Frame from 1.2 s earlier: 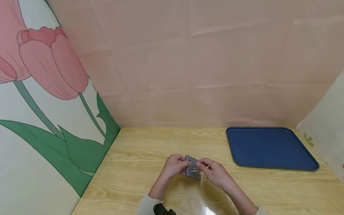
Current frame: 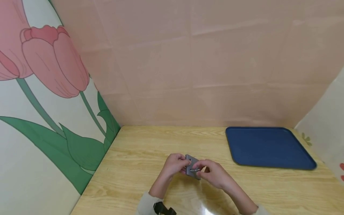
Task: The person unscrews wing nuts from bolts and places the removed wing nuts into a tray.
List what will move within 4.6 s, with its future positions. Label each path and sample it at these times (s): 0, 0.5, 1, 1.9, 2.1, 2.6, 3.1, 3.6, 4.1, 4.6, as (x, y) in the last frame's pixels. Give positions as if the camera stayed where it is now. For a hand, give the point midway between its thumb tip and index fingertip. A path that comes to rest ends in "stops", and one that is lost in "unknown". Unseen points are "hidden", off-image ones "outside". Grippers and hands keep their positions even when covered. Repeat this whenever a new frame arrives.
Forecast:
right hand: (201, 172) (203, 165) (202, 169) (202, 169) (203, 165) (201, 171) (202, 173) (203, 165) (203, 170) (203, 173)

